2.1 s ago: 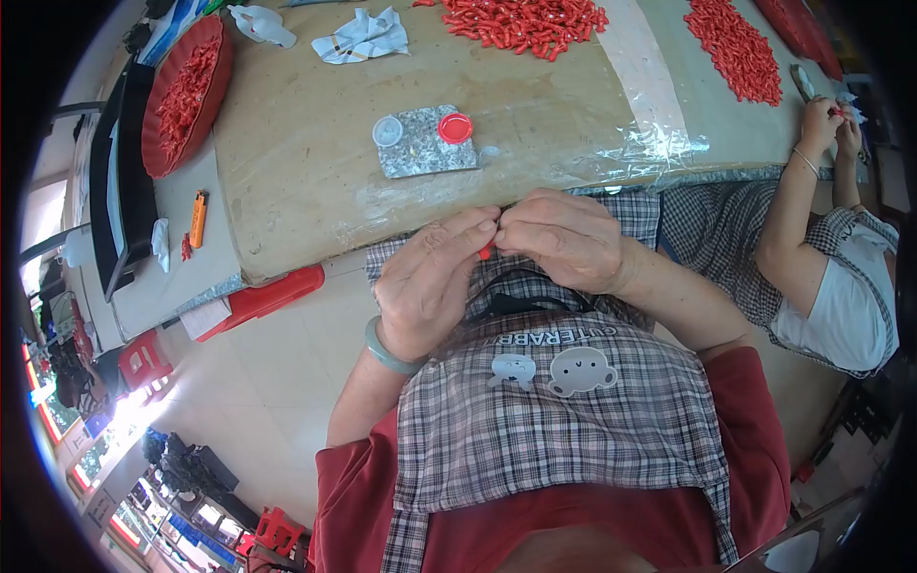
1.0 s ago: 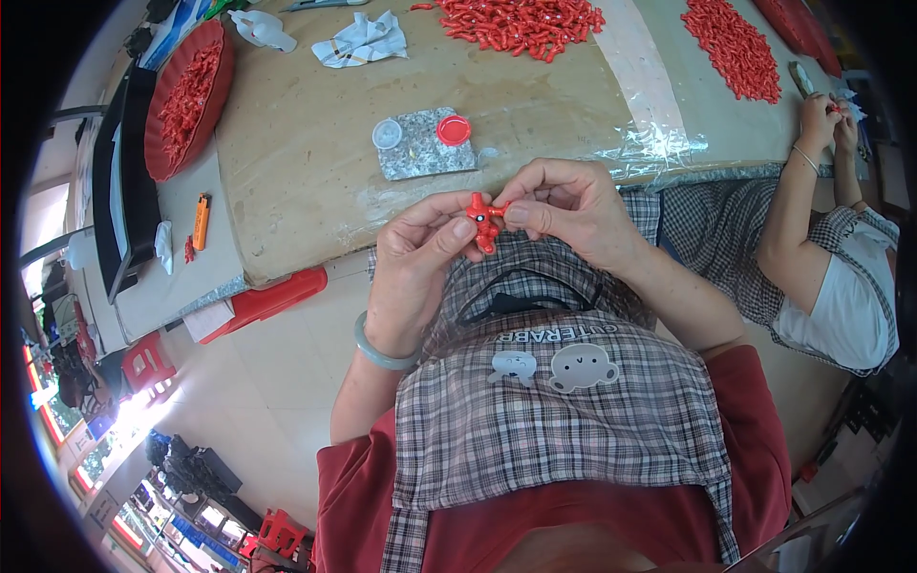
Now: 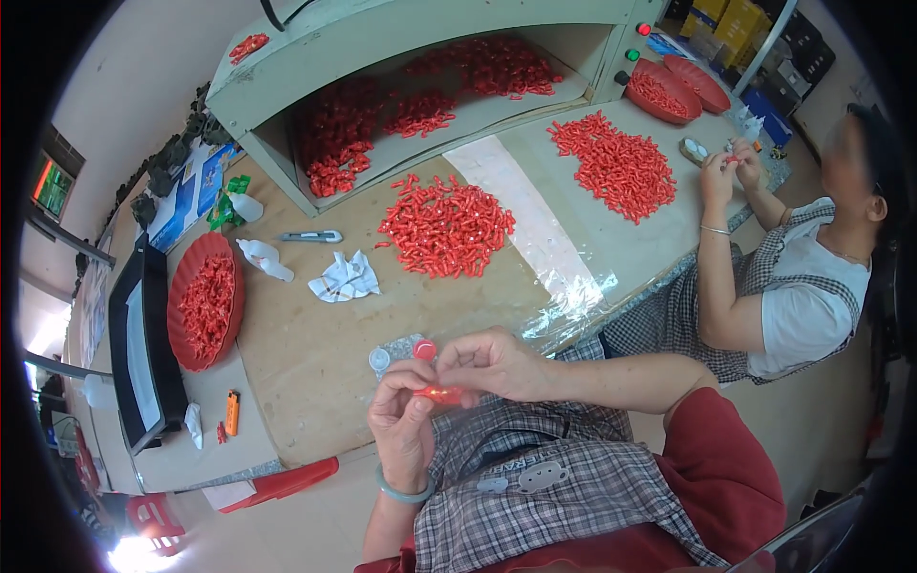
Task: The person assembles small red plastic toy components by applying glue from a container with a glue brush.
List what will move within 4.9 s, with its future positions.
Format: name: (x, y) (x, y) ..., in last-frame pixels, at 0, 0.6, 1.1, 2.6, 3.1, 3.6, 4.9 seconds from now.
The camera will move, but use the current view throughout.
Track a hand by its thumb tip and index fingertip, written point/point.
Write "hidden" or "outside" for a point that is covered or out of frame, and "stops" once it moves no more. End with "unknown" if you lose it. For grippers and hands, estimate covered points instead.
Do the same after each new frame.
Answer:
red plastic toy figure body: (440, 394) (397, 391) (401, 383) (405, 378) (403, 377) (403, 388) (436, 411)
small red plastic toy limb: hidden hidden hidden hidden hidden (504, 117) (454, 399)
left hand: (428, 398)/(422, 387) (377, 393)/(376, 384) (383, 386)/(384, 377) (389, 376)/(387, 371) (388, 378)/(386, 372) (387, 391)/(385, 384) (450, 408)/(441, 398)
right hand: (441, 379)/(436, 383) (521, 95)/(521, 94) (534, 100)/(528, 99) (530, 92)/(523, 86) (523, 94)/(517, 91) (506, 112)/(498, 96) (465, 399)/(455, 392)

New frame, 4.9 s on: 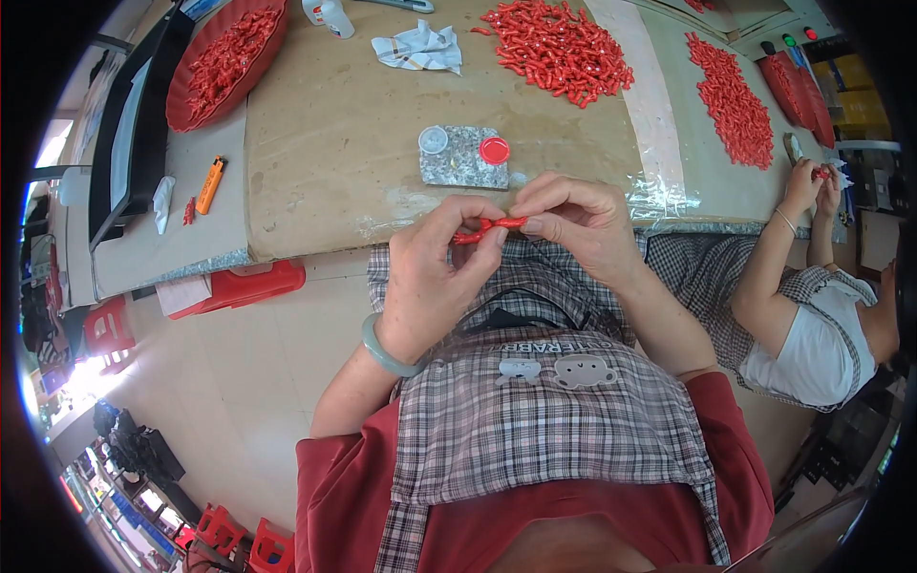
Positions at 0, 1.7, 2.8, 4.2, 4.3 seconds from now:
red plastic toy figure body: (479, 229) (453, 224) (498, 205) (519, 230) (519, 231)
small red plastic toy limb: (510, 222) (502, 144) (552, 196) (539, 231) (540, 231)
left hand: (498, 233)/(492, 216) (460, 236)/(463, 210) (495, 217)/(498, 192) (517, 242)/(519, 219) (518, 243)/(519, 221)
right hand: (523, 227)/(516, 214) (519, 137)/(518, 132) (565, 199)/(563, 186) (552, 239)/(555, 224) (552, 240)/(555, 225)

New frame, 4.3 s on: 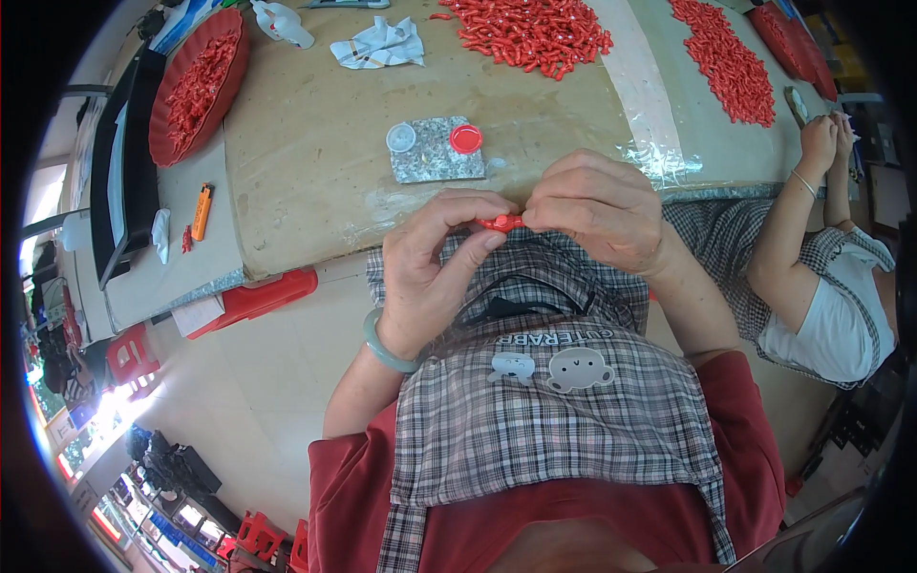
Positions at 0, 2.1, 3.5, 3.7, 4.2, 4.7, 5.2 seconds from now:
red plastic toy figure body: (499, 222) (510, 238) (496, 240) (501, 244) (502, 247) (502, 251) (508, 245)
small red plastic toy limb: (519, 221) hidden (522, 244) (525, 246) (525, 251) stops
left hand: (500, 235)/(496, 212) (502, 243)/(503, 227) (498, 252)/(496, 227) (498, 252)/(497, 227) (498, 256)/(500, 233) (503, 263)/(503, 239) (509, 262)/(508, 234)

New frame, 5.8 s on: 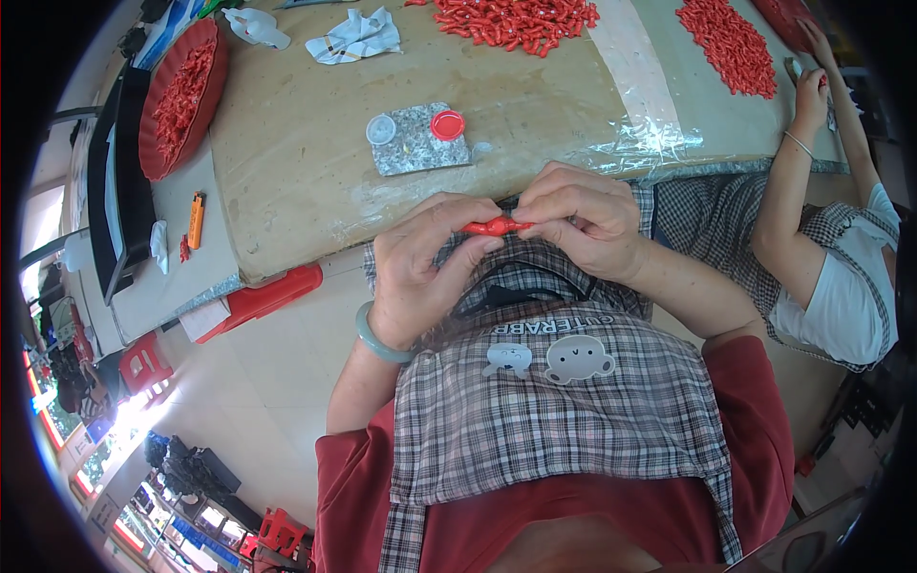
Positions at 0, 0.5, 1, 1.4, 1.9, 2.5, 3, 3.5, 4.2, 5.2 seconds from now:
red plastic toy figure body: (496, 226) (492, 224) (480, 211) (477, 206) (487, 212) (499, 231) (496, 232) (494, 230) (495, 219) (508, 240)
small red plastic toy limb: (521, 225) (516, 221) (509, 205) (506, 204) (513, 209) hidden hidden hidden (522, 220) (524, 235)
left hand: (496, 240)/(491, 215) (490, 235)/(487, 212) (487, 229)/(479, 201) (482, 225)/(475, 194) (491, 228)/(484, 200) (500, 245)/(504, 220) (498, 249)/(502, 222) (498, 247)/(502, 217) (492, 234)/(495, 208) (511, 250)/(501, 225)
right hand: (521, 234)/(520, 221) (511, 228)/(512, 215) (509, 220)/(503, 200) (509, 223)/(495, 193) (523, 210)/(505, 193) (540, 238)/(523, 224) (539, 247)/(519, 232) (537, 244)/(517, 233) (525, 239)/(511, 198) (535, 238)/(535, 226)

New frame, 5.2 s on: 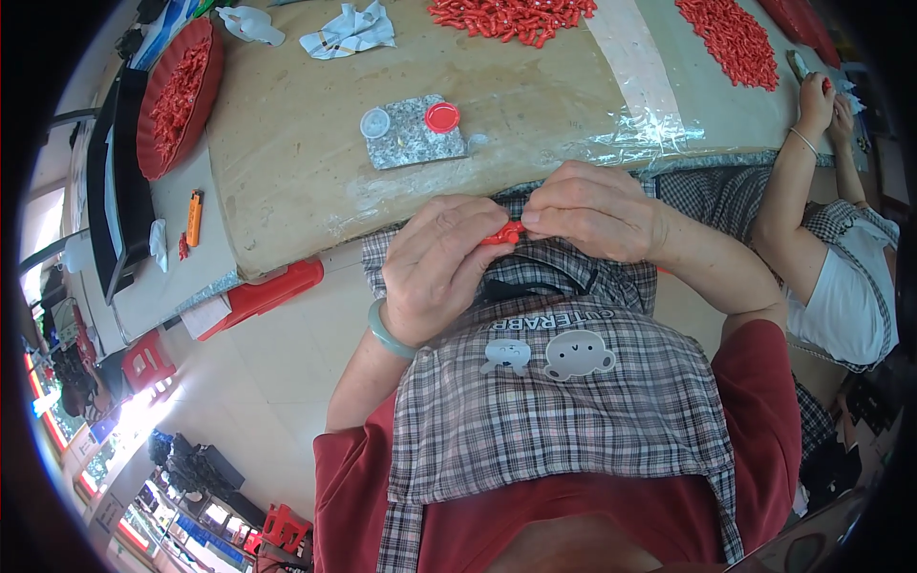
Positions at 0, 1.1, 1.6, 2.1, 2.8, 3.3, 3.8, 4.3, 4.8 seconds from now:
red plastic toy figure body: (506, 233) (508, 240) (507, 240) (508, 240) (498, 233) (494, 227) (470, 207) stops
small red plastic toy limb: (521, 228) hidden hidden hidden hidden (521, 222) (497, 198) (492, 188) (501, 189)
right hand: (534, 231)/(532, 218) (540, 244)/(531, 224) (539, 245)/(532, 225) (537, 245)/(532, 224) (532, 240)/(526, 220) (526, 226)/(519, 194) (530, 219)/(527, 176) (527, 210)/(517, 172) (520, 207)/(505, 166)

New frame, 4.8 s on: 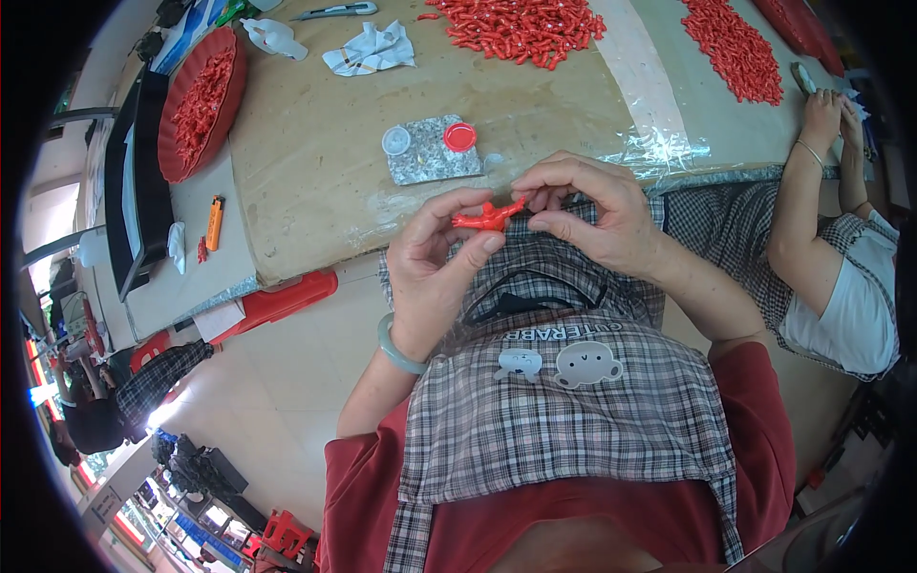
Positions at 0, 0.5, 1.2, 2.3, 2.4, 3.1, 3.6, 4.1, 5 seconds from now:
red plastic toy figure body: (489, 219) (502, 235) (504, 235) (512, 243) (512, 243) (489, 226) (495, 230) (503, 235) (518, 228)
small red plastic toy limb: (514, 206) (520, 212) (517, 211) (525, 221) (525, 221) (520, 220) (516, 230) (512, 218) (504, 198)
left hand: (499, 238)/(481, 193) (497, 239)/(490, 218) unknown
right hand: (532, 224)/(518, 184) (535, 224)/(521, 186) (538, 222)/(521, 191) (537, 206)/(526, 214) (537, 207)/(525, 214) (528, 237)/(521, 202) (528, 241)/(526, 215) (527, 244)/(530, 225) (505, 201)/(505, 200)

